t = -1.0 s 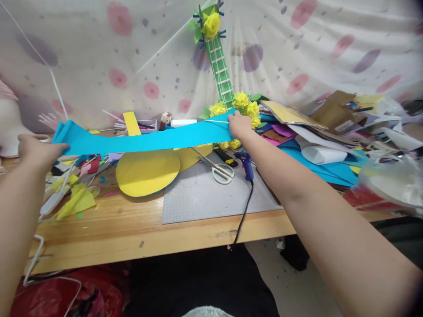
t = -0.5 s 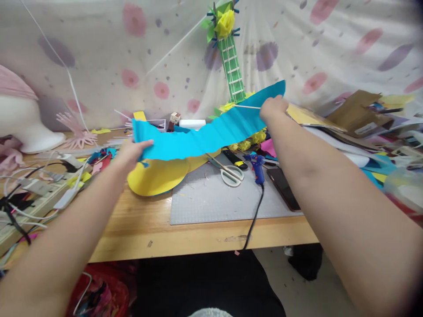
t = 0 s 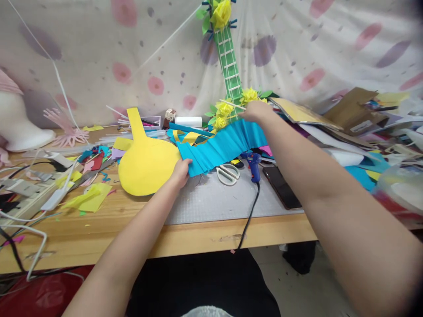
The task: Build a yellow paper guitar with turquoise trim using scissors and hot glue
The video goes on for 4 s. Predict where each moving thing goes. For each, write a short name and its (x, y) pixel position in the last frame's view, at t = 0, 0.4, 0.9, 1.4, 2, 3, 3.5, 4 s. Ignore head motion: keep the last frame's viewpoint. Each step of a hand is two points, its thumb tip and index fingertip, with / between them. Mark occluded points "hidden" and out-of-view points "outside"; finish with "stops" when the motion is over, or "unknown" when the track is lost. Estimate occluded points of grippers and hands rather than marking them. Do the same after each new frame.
long pleated turquoise paper strip: (223, 146) (230, 144) (228, 143) (224, 145) (225, 148) (222, 157) (214, 137) (196, 144)
thin white stick: (233, 105) (195, 152) (207, 147) (206, 153) (190, 171) (191, 119) (221, 106) (216, 122)
left hand: (193, 160)/(193, 155) (192, 169)/(195, 165) (191, 170)/(188, 168) (178, 165)/(179, 166) (158, 154)/(157, 155) (210, 170)/(204, 158) (172, 122)/(170, 109) (152, 110)/(144, 112)
right hand: (227, 115)/(236, 121) (194, 164)/(197, 153) (208, 156)/(208, 155) (212, 161)/(212, 158) (202, 175)/(200, 169) (204, 128)/(201, 127) (228, 124)/(226, 118) (216, 134)/(225, 132)

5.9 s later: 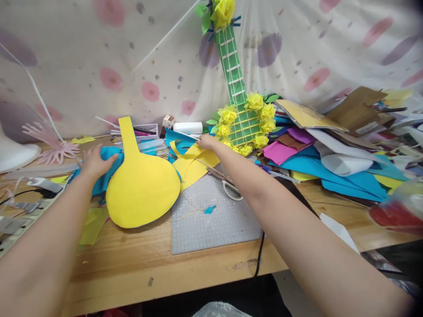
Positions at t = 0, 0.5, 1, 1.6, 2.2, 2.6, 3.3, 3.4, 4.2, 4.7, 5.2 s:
long pleated turquoise paper strip: (102, 169) (90, 176) stops
short creased turquoise paper piece: (184, 138) (184, 94) (206, 179) (211, 194) (209, 188) (214, 180) (211, 190) (212, 191) (201, 190) (200, 191) (207, 192)
thin white stick: (187, 135) (193, 93) (214, 136) (198, 185) (197, 183) (203, 177) (198, 188) (201, 193) (202, 202) (203, 199) (198, 205)
left hand: (121, 156)/(106, 149) (150, 151)/(145, 139) (201, 197)/(196, 182) (207, 208)/(209, 206) (184, 199)/(188, 190) (215, 216)/(214, 199) (186, 201)/(186, 188) (194, 205)/(197, 191) (195, 205)/(194, 206) (193, 204)/(191, 204) (194, 214)/(191, 201)
right hand: (197, 142)/(198, 144) (201, 114)/(195, 116) (223, 158)/(219, 162) (209, 188)/(207, 190) (208, 187)/(210, 184) (212, 185)/(211, 179) (209, 194)/(207, 190) (210, 196)/(207, 192) (184, 176)/(181, 165) (178, 165)/(178, 161) (214, 201)/(215, 201)

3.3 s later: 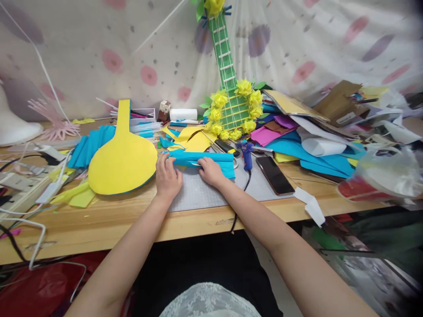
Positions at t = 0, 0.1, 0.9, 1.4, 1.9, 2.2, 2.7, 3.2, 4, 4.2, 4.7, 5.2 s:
short creased turquoise paper piece: (200, 162) (200, 162) (191, 163) (191, 164) (197, 165) (197, 165) (196, 166) (195, 167) (195, 166) (196, 163) (197, 168) (195, 150)
thin white stick: (189, 163) (192, 167) (192, 173) (193, 171) (188, 176) (195, 175) (202, 174) (201, 178) (195, 178) (195, 167) (194, 147) (209, 139)
left hand: (177, 169)/(177, 158) (184, 173)/(187, 161) (185, 176)/(184, 177) (183, 176)/(182, 175) (184, 183)/(182, 172) (179, 180)/(178, 179) (179, 174)/(177, 176) (179, 176)/(177, 177) (188, 178)/(186, 177) (183, 171)/(182, 171) (190, 166)/(187, 162) (180, 145)/(179, 146)
right hand: (199, 168)/(197, 165) (199, 169)/(197, 167) (177, 154)/(175, 144) (172, 140)/(171, 138) (203, 173)/(203, 173) (203, 173)/(204, 173) (206, 172)/(207, 173) (203, 178)/(206, 176) (203, 177)/(204, 177) (207, 167)/(206, 169) (211, 157)/(210, 157) (212, 152)/(217, 154)

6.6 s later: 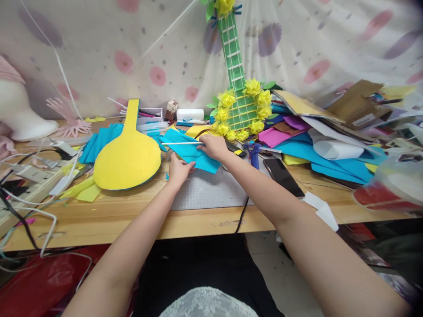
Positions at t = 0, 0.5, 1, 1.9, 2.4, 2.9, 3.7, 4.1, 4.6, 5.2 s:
short creased turquoise paper piece: (190, 151) (189, 153) (189, 160) (196, 160) (198, 161) (199, 161) (194, 158) stops
thin white stick: (182, 144) (183, 152) (197, 152) (203, 172) (205, 173) (205, 174) (195, 162) (187, 156) (180, 154) (181, 155)
blue hot glue gun: (254, 153) (254, 153) (254, 153) (254, 153) (254, 153) (254, 153) (253, 152) (270, 156) (220, 156) (209, 161)
left hand: (196, 162)/(178, 151) (199, 170)/(199, 166) (199, 171)/(201, 173) (197, 176)/(197, 175) (193, 173)/(194, 172) (195, 171)/(193, 174) (198, 166)/(197, 163) (189, 161)/(187, 159) (181, 155)/(181, 156) (181, 155)/(181, 156)
right hand: (198, 147)/(199, 144) (196, 150)/(198, 147) (205, 156)/(205, 159) (213, 174)/(209, 172) (220, 174)/(218, 173) (220, 173)/(218, 174) (245, 155)/(251, 156) (266, 146)/(264, 148) (218, 160)/(221, 167) (206, 168)/(213, 174)

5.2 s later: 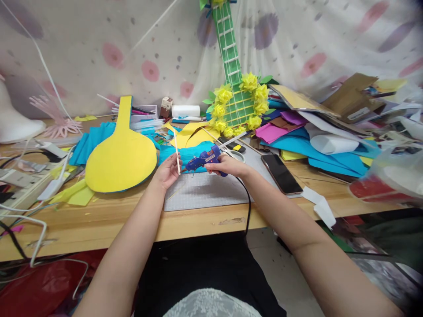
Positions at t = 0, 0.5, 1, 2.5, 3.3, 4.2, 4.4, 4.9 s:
thin white stick: (177, 153) (178, 152) (179, 154) (184, 155) (186, 159) (188, 163) stops
blue hot glue gun: (206, 159) (207, 158) (207, 157) (210, 149) (214, 144) (220, 139) (221, 139) (224, 136)
left hand: (178, 154)/(178, 155) (179, 154)/(178, 155) (179, 154)/(179, 155) (183, 158)/(183, 159) (186, 161)/(187, 161) (190, 164)/(189, 164) stops
right hand: (204, 167)/(211, 172) (204, 167)/(211, 172) (204, 165)/(212, 168) (206, 156)/(216, 159) (209, 150)/(219, 153) (215, 144)/(225, 149) (216, 143)/(224, 148) (220, 140)/(225, 146)

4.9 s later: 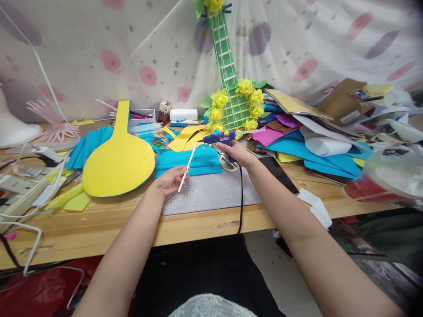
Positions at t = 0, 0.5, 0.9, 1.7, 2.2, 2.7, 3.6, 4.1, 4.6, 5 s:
thin white stick: (187, 168) (187, 168) (187, 168) (187, 168) (186, 168) (185, 166) (180, 156) (177, 152) (194, 157) (178, 161)
blue hot glue gun: (221, 139) (222, 138) (223, 138) (223, 139) (220, 142) (237, 136) (257, 147) (250, 149) (253, 152) (253, 152)
left hand: (189, 169)/(187, 170) (189, 169)/(187, 170) (189, 169)/(187, 170) (189, 169)/(187, 171) (189, 169)/(187, 170) (187, 167)/(185, 168) (181, 161)/(179, 162) (180, 159)/(176, 158) (179, 166)/(180, 163) (182, 168)/(177, 163)
right hand: (217, 143)/(222, 149) (217, 143)/(220, 152) (218, 142)/(219, 151) (219, 142)/(219, 151) (216, 146)/(218, 153) (232, 141)/(232, 148) (248, 148)/(252, 154) (243, 152)/(248, 155) (226, 165)/(227, 166) (224, 166)/(218, 165)

